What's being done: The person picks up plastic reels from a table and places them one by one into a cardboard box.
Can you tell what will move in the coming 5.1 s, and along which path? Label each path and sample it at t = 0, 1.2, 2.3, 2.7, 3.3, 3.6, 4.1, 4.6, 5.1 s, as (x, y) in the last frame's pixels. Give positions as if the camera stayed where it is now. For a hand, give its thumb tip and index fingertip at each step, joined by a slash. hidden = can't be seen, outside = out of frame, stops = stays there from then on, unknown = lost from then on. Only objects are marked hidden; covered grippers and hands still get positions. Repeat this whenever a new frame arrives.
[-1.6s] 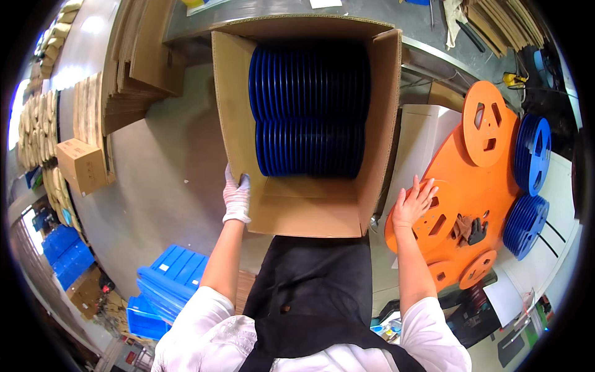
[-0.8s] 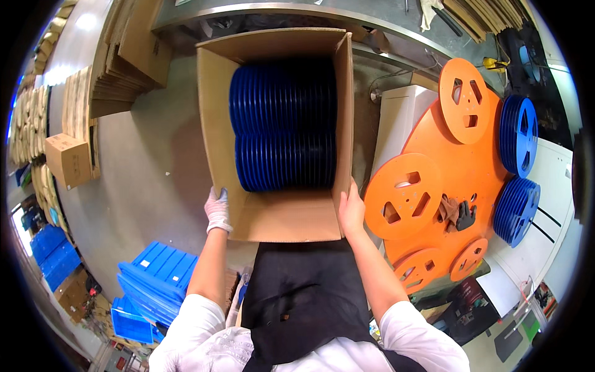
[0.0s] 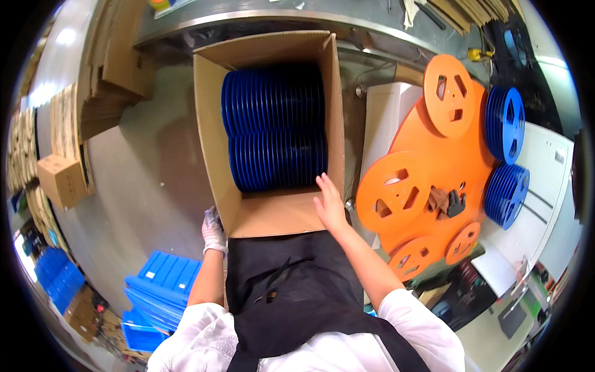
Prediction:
left hand: (207, 210)/(215, 205) (224, 219)/(222, 208) (225, 221)/(224, 214) (226, 221)/(225, 214) (229, 219)/(227, 211) stops
right hand: (318, 198)/(320, 178) (320, 157)/(323, 156) (306, 159)/(306, 156) (300, 159)/(300, 156) (291, 160)/(290, 159) (287, 163)/(286, 160) (280, 163)/(277, 161) (271, 163)/(269, 160) (264, 162)/(263, 160)

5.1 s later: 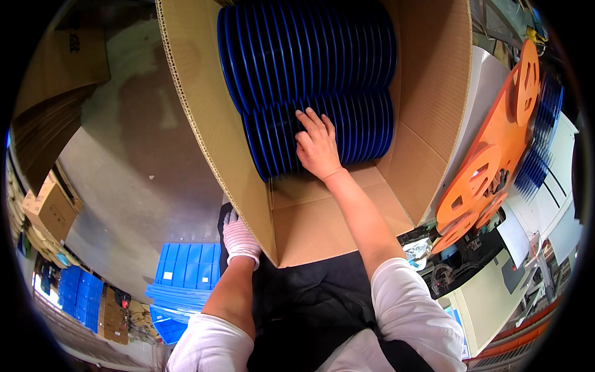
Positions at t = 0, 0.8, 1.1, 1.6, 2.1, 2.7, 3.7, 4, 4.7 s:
blue plastic reel: (389, 124) (389, 124) (389, 124) (389, 124) (385, 123) (385, 127) (379, 123) (375, 120) (384, 126)
left hand: (259, 222)/(251, 208) (259, 222)/(252, 207) (259, 222)/(252, 208) (257, 222)/(250, 209) (249, 221)/(243, 212) (246, 220)/(239, 209) stops
right hand: (302, 141)/(302, 140) (285, 146)/(278, 144) (275, 149)/(276, 146) (273, 158)/(264, 153) (372, 124)/(376, 113) (371, 125)/(374, 111) (362, 113)/(372, 93) (358, 127)/(367, 114) (369, 160)/(385, 145)

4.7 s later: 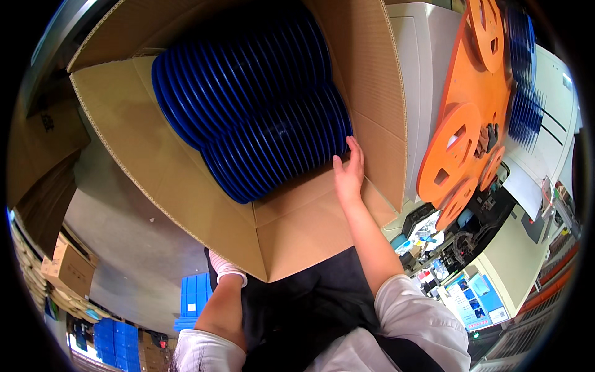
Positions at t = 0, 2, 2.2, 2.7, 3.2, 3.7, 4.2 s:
blue plastic reel: (342, 119) (333, 120) (334, 120) (367, 157) (423, 203) (422, 202) (464, 209)
left hand: (237, 244)/(228, 233) (216, 262)/(213, 248) (216, 262)/(214, 248) (213, 278)/(213, 264) (337, 116)/(339, 108) (352, 109)/(342, 111) (348, 187)/(347, 184)
right hand: (336, 158)/(349, 138) (332, 120)/(332, 118) (333, 120)/(333, 118) (392, 215)/(394, 210) (437, 296)/(418, 286) (433, 293)/(417, 285) (458, 310)/(444, 305)

